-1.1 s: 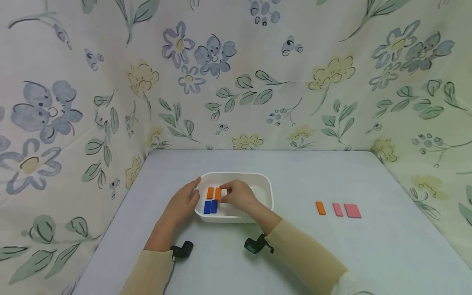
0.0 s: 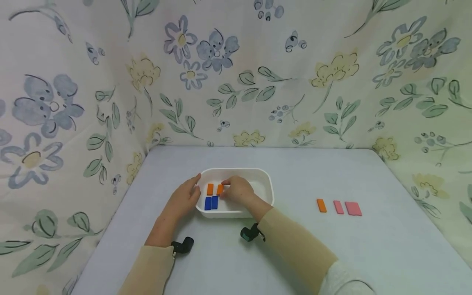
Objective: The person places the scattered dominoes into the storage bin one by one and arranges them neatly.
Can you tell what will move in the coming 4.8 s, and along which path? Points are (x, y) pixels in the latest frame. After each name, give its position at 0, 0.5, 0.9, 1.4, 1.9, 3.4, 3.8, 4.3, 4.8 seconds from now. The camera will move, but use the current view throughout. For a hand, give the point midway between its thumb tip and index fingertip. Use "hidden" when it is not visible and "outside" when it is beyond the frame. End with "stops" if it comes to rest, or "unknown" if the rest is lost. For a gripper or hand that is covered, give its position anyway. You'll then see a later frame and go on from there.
right hand: (220, 191) (218, 191) (215, 191) (219, 187) (231, 187) (292, 191) (311, 194) (324, 203) (325, 207)

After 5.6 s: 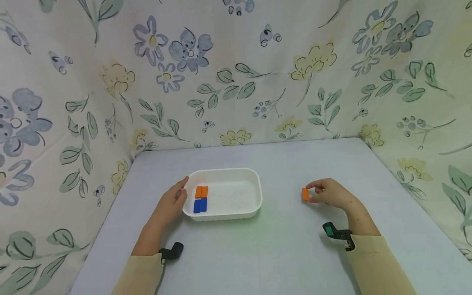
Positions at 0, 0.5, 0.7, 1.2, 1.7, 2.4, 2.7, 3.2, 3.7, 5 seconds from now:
orange domino: (305, 194) (285, 193) (281, 191) (256, 193) (235, 194) (216, 198) (211, 201) stops
right hand: (308, 195) (288, 195) (283, 193) (257, 195) (236, 196) (217, 200) (211, 203) (210, 205) (209, 205) (242, 194)

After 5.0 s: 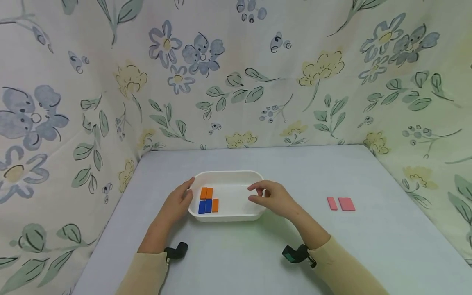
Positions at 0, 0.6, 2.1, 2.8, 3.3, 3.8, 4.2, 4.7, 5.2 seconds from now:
pink domino: (332, 203) (332, 203) (332, 202) (331, 202) (327, 200) (319, 194) (304, 194) (287, 194) (265, 191)
right hand: (248, 196) (272, 189) (333, 203) (334, 205) (330, 204) (321, 196) (306, 197) (290, 198) (267, 194)

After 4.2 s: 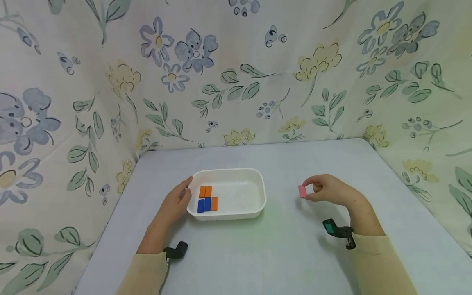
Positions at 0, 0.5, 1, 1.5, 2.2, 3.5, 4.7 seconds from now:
pink domino: (302, 191) (285, 192) (263, 189) (242, 186) (224, 186) (213, 190) (214, 191)
right hand: (305, 194) (288, 195) (265, 192) (244, 189) (224, 189) (213, 191) (239, 188)

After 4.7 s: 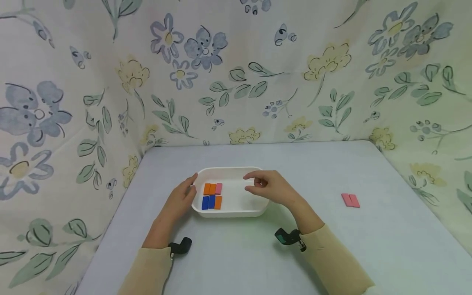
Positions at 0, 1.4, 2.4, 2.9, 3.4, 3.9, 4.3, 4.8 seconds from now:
pink domino: (347, 200) (347, 200) (348, 199) (348, 199) (343, 196) (334, 188) (322, 189) (305, 189)
right hand: (245, 186) (324, 180) (348, 199) (350, 199) (347, 197) (336, 190) (324, 190) (306, 192)

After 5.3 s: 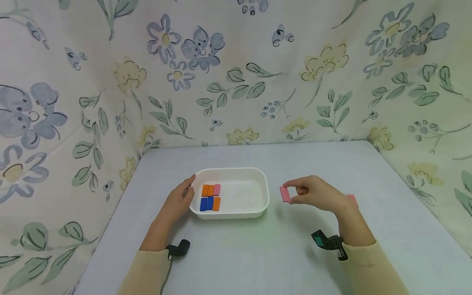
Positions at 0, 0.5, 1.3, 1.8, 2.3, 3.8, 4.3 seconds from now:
pink domino: (285, 193) (264, 191) (235, 191) (226, 200) (223, 205) stops
right hand: (286, 196) (265, 193) (235, 194) (225, 202) (223, 206) (247, 194) (264, 185)

